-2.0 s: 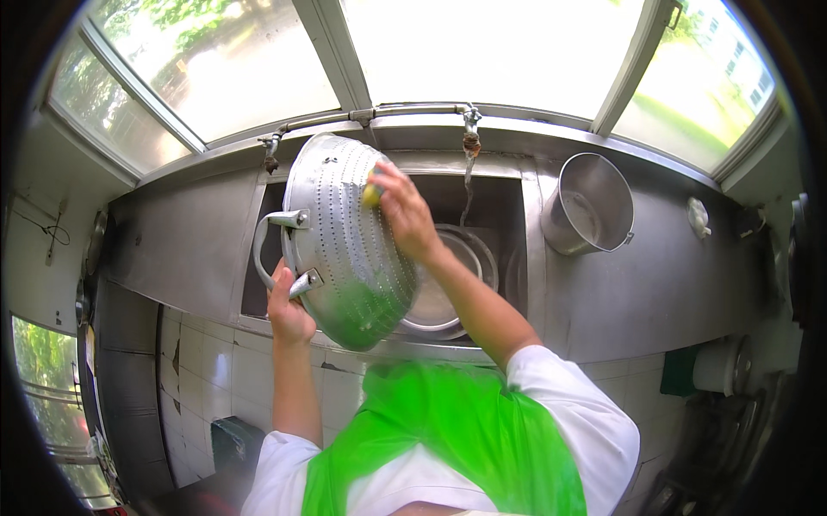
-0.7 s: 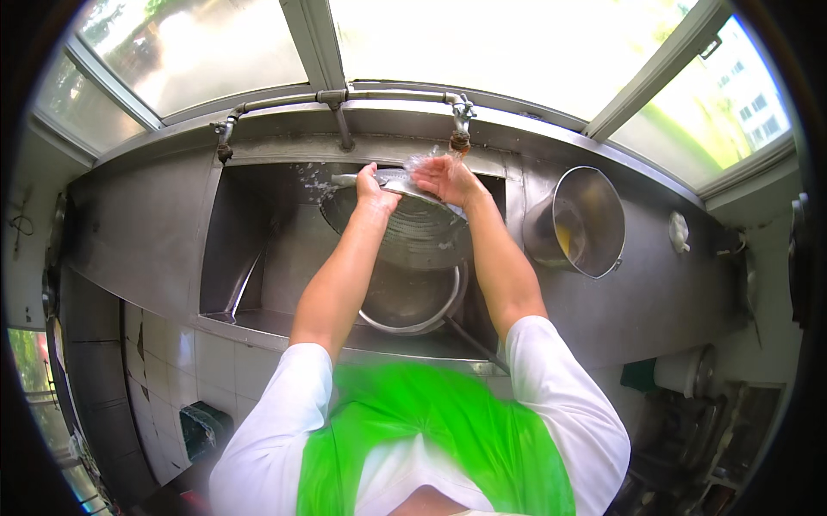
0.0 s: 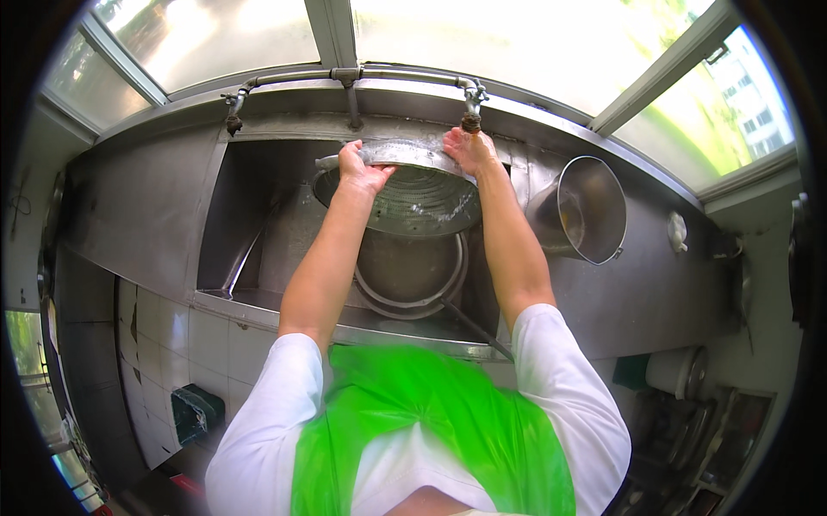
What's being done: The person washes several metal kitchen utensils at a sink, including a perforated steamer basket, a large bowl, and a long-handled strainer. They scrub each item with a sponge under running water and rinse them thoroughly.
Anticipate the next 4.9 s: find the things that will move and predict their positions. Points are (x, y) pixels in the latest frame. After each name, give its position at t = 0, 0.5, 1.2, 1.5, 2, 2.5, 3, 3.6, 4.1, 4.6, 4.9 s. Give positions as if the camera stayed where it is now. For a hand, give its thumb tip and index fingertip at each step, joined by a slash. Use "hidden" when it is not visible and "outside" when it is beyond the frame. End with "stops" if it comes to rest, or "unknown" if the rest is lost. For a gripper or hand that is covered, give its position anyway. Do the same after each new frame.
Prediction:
perforated metal steamer basket with handles: (403, 188) (388, 179) (372, 232) (379, 219) (414, 207) (400, 217) (409, 215) (413, 219) (405, 216) (382, 208) (387, 198)
left hand: (353, 143)/(371, 142) (323, 149)/(344, 145) (269, 238)/(301, 224) (308, 176)/(312, 190) (444, 155)/(427, 150) (419, 160)/(409, 164) (409, 156)/(406, 156) (420, 169)/(403, 154) (427, 166)/(406, 168) (413, 224)/(394, 215) (431, 191)/(410, 174)
right hand: (452, 120)/(440, 131) (455, 127)/(444, 130) (438, 168)/(430, 178) (451, 162)/(440, 169) (446, 137)/(438, 140) (429, 146)/(440, 153) (453, 137)/(441, 147) (466, 144)/(453, 154) (446, 133)/(436, 142) (448, 157)/(437, 166) (450, 153)/(437, 161)

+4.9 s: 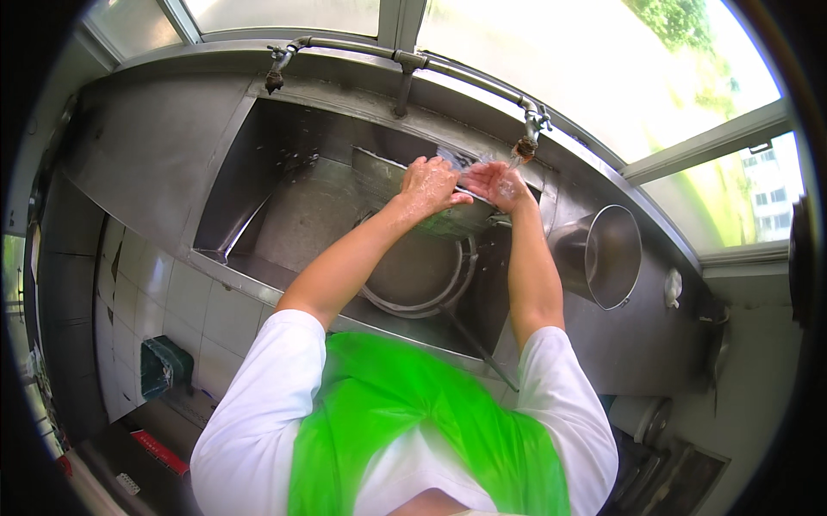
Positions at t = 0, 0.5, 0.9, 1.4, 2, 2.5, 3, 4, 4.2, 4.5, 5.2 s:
perforated metal steamer basket with handles: (424, 196) (428, 191) (439, 203) (413, 240) (435, 212) (422, 194) (431, 194) (398, 212) (402, 288) (406, 307) (647, 226)
left hand: (470, 202)/(453, 177) (460, 188)/(431, 170) (429, 167)/(424, 145) (369, 227)/(357, 206) (393, 183)/(422, 157) (345, 170)/(361, 140) (357, 210)/(359, 208) (277, 210)/(309, 177) (300, 259)/(328, 242) (298, 266)/(326, 248) (391, 276)/(394, 255)
right hand: (493, 165)/(478, 170) (466, 166)/(461, 178) (446, 181)/(452, 183) (465, 201)/(458, 202) (488, 171)/(477, 170) (489, 225)/(504, 221) (513, 211)/(516, 209) (480, 257)/(494, 213) (459, 315)/(462, 277) (454, 336)/(465, 298) (627, 332)/(630, 329)

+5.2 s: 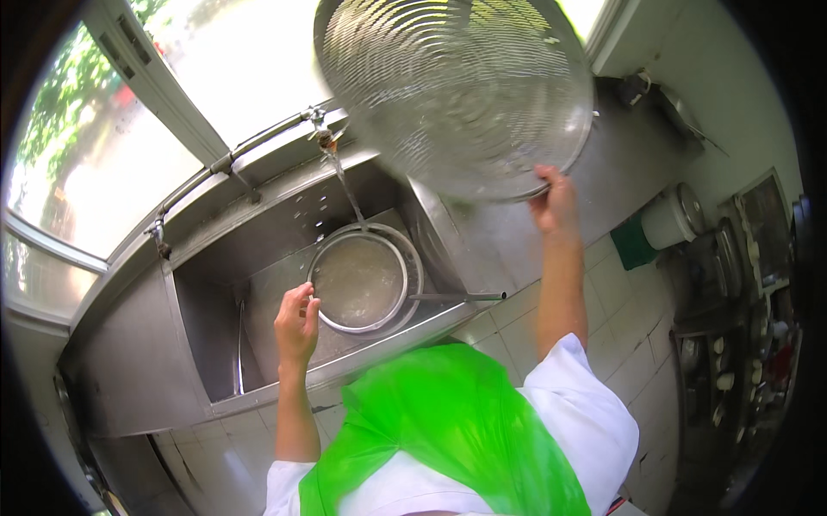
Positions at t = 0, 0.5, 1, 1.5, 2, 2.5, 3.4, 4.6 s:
perforated metal steamer basket with handles: (455, 88) (567, 134) (545, 121) stops
large stainless steel bowl: (367, 279) (367, 279) (370, 284) (374, 285) (328, 291) (258, 304) (346, 248) (339, 237)
round metal sieve pan: (358, 280) (358, 280) (358, 280) (358, 280) (342, 277) (360, 253) stops
long-handled metal strainer: (420, 297) (420, 297) (420, 297) (419, 303) (397, 317) (367, 313) (374, 321) (374, 321)
left hand: (317, 303)/(309, 288) (335, 322)/(325, 313) (335, 315)/(333, 322) (333, 324)/(340, 325) (302, 298)/(303, 303) (258, 306)/(257, 317) (325, 214)/(318, 228) (294, 226)/(313, 223)
right hand: (538, 168)/(541, 164) (582, 176)/(576, 176) (437, 254)/(438, 263) (437, 314)/(445, 303) (427, 323)/(430, 312) (433, 322)/(434, 314) (338, 172)/(331, 174) (311, 244)/(309, 236)

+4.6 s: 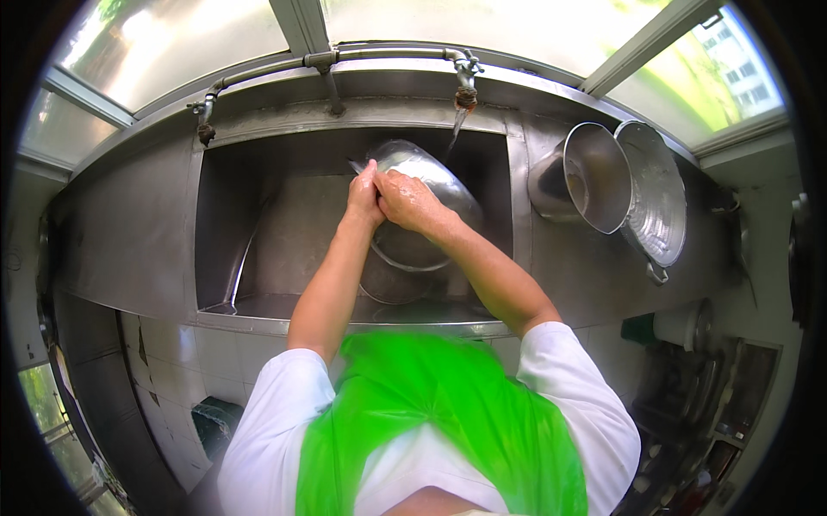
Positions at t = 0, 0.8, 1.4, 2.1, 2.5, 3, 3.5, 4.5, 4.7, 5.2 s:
yellow sponge: hidden hidden (451, 164) hidden hidden (408, 219) (414, 263) (407, 261) (405, 268) (400, 288)
large stainless steel bowl: (420, 200) (370, 214) (371, 219) (372, 211) (357, 211) (341, 231) (392, 199) (398, 277) (390, 281) (404, 268)
left hand: (373, 161)/(393, 166) (336, 191)/(348, 194) (353, 189)/(364, 191) (284, 196)/(310, 186) (323, 185)/(348, 182) (307, 218)/(315, 209) (375, 233)/(375, 223) (375, 262)/(364, 256) (345, 252)/(335, 249) (374, 294)/(361, 284)
right hand: (388, 194)/(389, 184) (542, 175)/(545, 176) (449, 189)/(458, 152) (458, 214)/(436, 221) (336, 206)/(322, 177) (415, 200)/(399, 201) (419, 210)/(396, 216) (424, 288)/(404, 274) (452, 281)/(433, 270) (428, 305)/(406, 291)

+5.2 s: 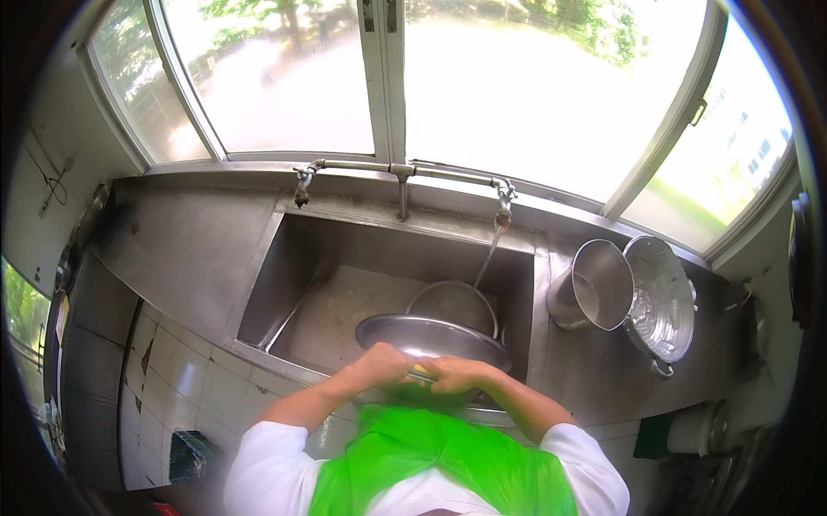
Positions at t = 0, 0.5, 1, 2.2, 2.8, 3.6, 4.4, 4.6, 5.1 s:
yellow sponge: (425, 370) (470, 376) hidden (470, 345) (580, 292) stops
large stainless steel bowl: (433, 352) (424, 355) (448, 359) (426, 373) (456, 305) (457, 297) (462, 301) stops
left hand: (402, 370)/(392, 359) (376, 359)/(368, 351) (394, 385)/(394, 378) (411, 345)/(381, 336) (459, 284)/(439, 279) (473, 278)/(452, 235) (472, 275)/(456, 243) (456, 265)/(441, 270) (444, 266)/(440, 259)
right hand: (448, 384)/(431, 371) (477, 393)/(459, 386) (465, 405)/(473, 405) (454, 356)/(461, 359) (517, 249)/(507, 252) (464, 251)/(458, 256) (471, 258)/(471, 265) (482, 257)/(483, 268) (487, 252)/(482, 254)

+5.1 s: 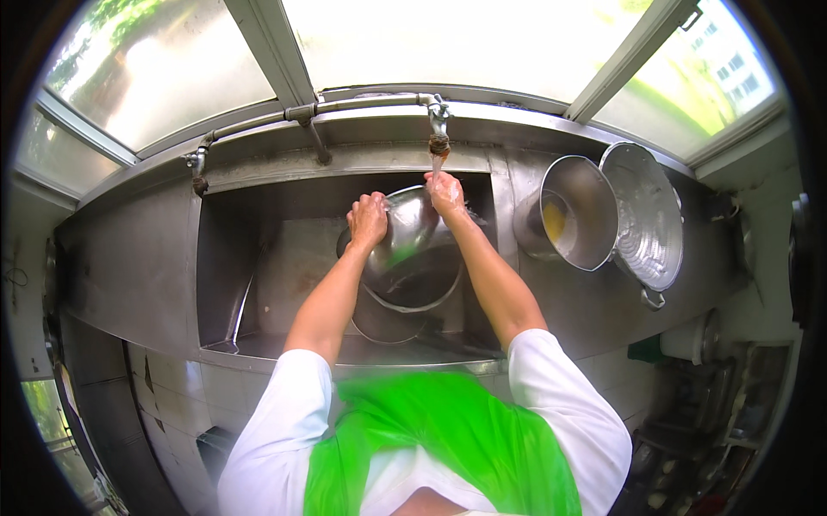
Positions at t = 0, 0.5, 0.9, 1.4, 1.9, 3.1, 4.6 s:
large stainless steel bowl: (411, 241) (399, 239) (399, 240) (406, 244) (399, 244) (334, 270) (636, 183)
left hand: (383, 204)/(377, 196) (418, 247)/(398, 207) (368, 211)/(350, 218) (386, 201)/(365, 199) (390, 194)/(376, 201) (219, 274)/(238, 270) (482, 145)/(489, 73)
right hand: (430, 177)/(425, 180) (432, 186)/(421, 190) (433, 185)/(423, 191) (421, 186)/(417, 191) (416, 179)/(418, 173) (445, 219)/(421, 222) (655, 286)/(656, 273)

